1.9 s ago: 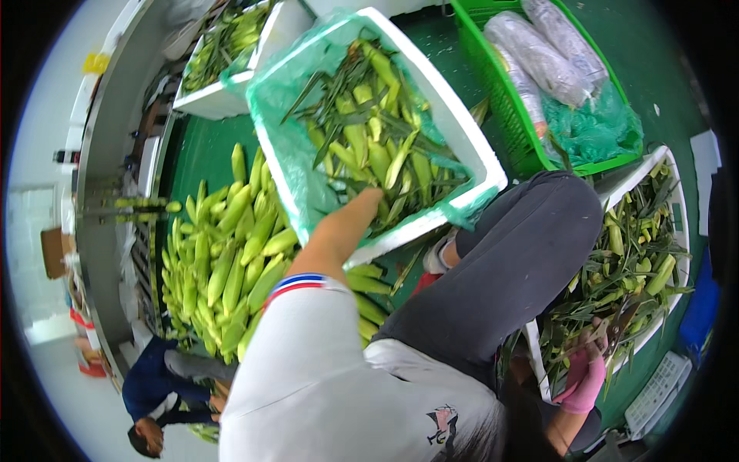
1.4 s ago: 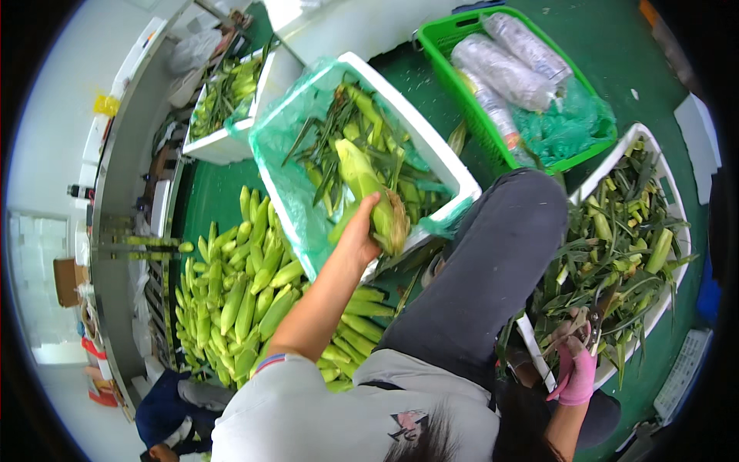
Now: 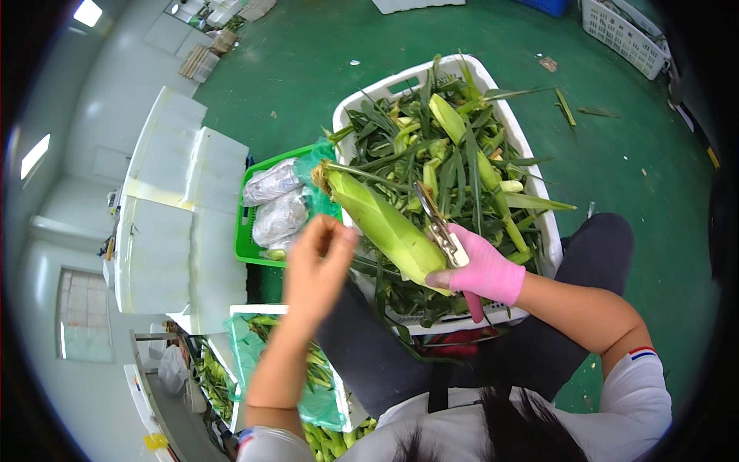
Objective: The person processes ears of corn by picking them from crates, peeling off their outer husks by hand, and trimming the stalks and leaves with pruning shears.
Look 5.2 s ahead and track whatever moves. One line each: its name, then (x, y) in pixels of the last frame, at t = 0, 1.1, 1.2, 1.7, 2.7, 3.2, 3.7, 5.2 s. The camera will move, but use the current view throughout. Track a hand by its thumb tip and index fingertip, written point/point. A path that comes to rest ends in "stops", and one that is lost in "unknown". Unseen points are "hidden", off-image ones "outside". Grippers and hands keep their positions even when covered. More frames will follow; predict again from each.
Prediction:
pruning shears: (440, 228) (439, 254) (442, 254) (435, 258) (437, 287) (449, 239) (463, 254) (452, 237)
ear of corn with brown silk: (387, 228) (385, 274) (386, 277) (365, 304) (388, 306) (326, 456) hidden hidden
left hand: (351, 233)/(343, 237) (396, 291)/(367, 248) (398, 298)/(370, 251) (361, 333)/(376, 279) (390, 323)/(389, 278) (309, 460)/(315, 449) (357, 354)/(362, 355) (379, 293)/(356, 251)
right hand: (431, 282)/(430, 245) (442, 286)/(436, 237) (441, 287)/(435, 238) (442, 297)/(436, 288) (436, 322)/(426, 306) (465, 236)/(442, 246) (473, 244)/(459, 252) (447, 265)/(452, 257)

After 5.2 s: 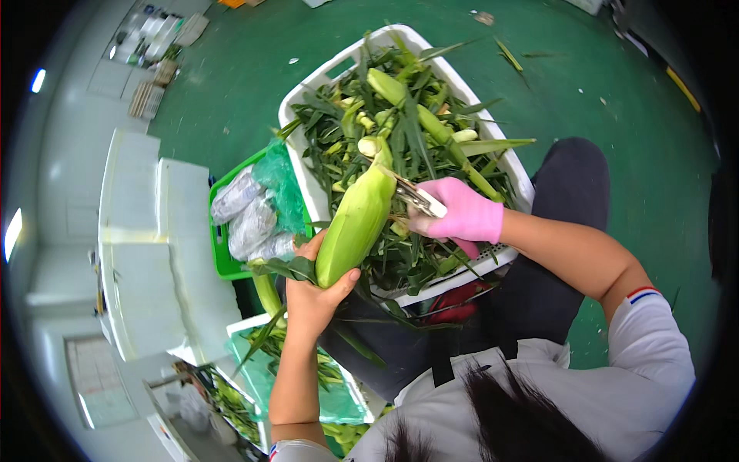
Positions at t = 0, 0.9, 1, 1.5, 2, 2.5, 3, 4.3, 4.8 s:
pruning shears: (416, 196) (456, 104) (446, 97) (442, 96) (462, 136) (431, 211) (416, 217) (438, 184) (440, 207)
ear of corn: (356, 223) (413, 213) (405, 205) (364, 210) (440, 163) (383, 228) (357, 265) outside outside
corn husk: hidden (465, 206) (456, 201) (420, 163) stops
left hand: (357, 270)/(324, 232) (391, 229)/(407, 221) (368, 217)/(409, 224) (371, 276)/(362, 214) (392, 179)/(406, 181) (389, 234)/(393, 219) (349, 273)/(372, 252) (326, 386)/(327, 378) (347, 325)/(357, 326)
right hand: (417, 225)/(420, 216) (450, 141)/(429, 124) (441, 133)/(428, 121) (435, 137)/(440, 132) (448, 163)/(445, 163) (433, 248)/(429, 201) (431, 255)/(421, 243) (437, 172)/(429, 184) (441, 201)/(434, 212)

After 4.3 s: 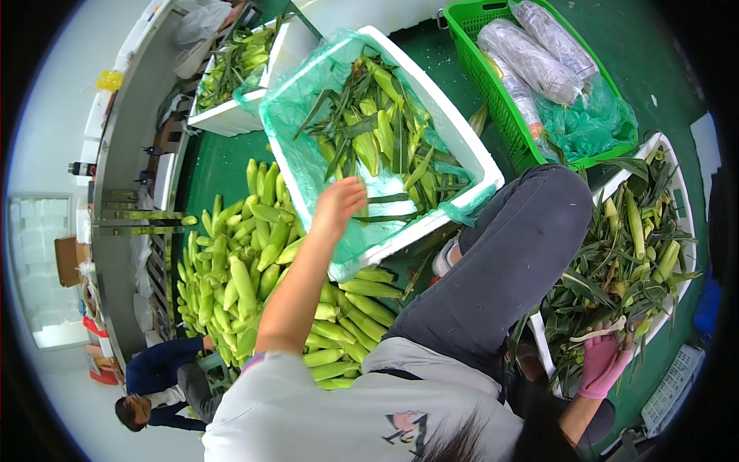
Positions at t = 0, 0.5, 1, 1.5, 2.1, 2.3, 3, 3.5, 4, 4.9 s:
pruning shears: (618, 327) (608, 336) (613, 326) (633, 328) (649, 342) (625, 326) (639, 319) (620, 322) (621, 340) (588, 325)
ear of corn: hidden hidden (417, 179) (619, 262) (622, 281) (629, 305) (617, 265) (602, 287) (621, 266) (593, 280)
corn husk: hidden hidden hidden hidden hidden hidden (621, 277) (633, 298) stops
left hand: (343, 190)/(350, 184) (412, 177)/(409, 186) (410, 175)/(428, 187) (578, 302)/(602, 247) (602, 282)/(622, 248) (637, 279)/(656, 276) (635, 248)/(632, 242) (593, 307)/(608, 275) (639, 256)/(627, 253) (610, 288)/(591, 255)
right hand: (629, 333)/(615, 313) (617, 345)/(599, 323) (612, 337)/(598, 311) (611, 345)/(643, 311) (631, 350)/(653, 335) (602, 348)/(624, 317) (616, 335)/(629, 315) (599, 344)/(625, 310) (602, 372)/(599, 344) (571, 352)/(576, 323)

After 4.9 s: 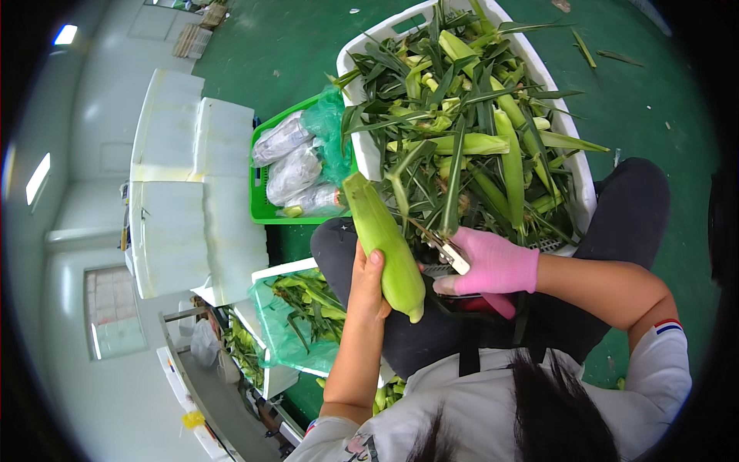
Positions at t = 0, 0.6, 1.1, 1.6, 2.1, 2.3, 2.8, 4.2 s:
pruning shears: (442, 247) (457, 186) (465, 195) (475, 203) (463, 112) hidden hidden (458, 181)
ear of corn: (386, 246) (393, 261) (427, 251) (390, 262) (343, 377) (372, 425) hidden hidden
left hand: (371, 250)/(384, 227) (415, 281)/(390, 240) (438, 269)/(417, 227) (381, 294)/(409, 260) (329, 382)/(345, 374) (354, 424)/(367, 416) (353, 417)/(346, 421) (368, 262)/(349, 226)
right hand: (441, 289)/(444, 256) (454, 250)/(447, 235) (466, 262)/(453, 244) (490, 251)/(470, 225) (468, 109)/(455, 102) (478, 94)/(477, 89) (476, 83)/(457, 69) (462, 228)/(450, 163)

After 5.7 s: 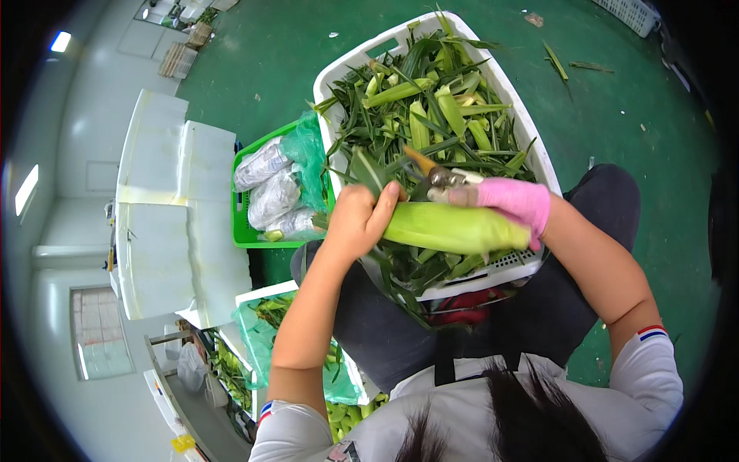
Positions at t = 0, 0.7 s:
pruning shears: (441, 178) (444, 214)
ear of corn: (450, 228) (398, 225)
left hand: (394, 183)/(393, 198) (407, 229)/(393, 210)
right hand: (452, 190)/(446, 209) (440, 253)/(441, 196)

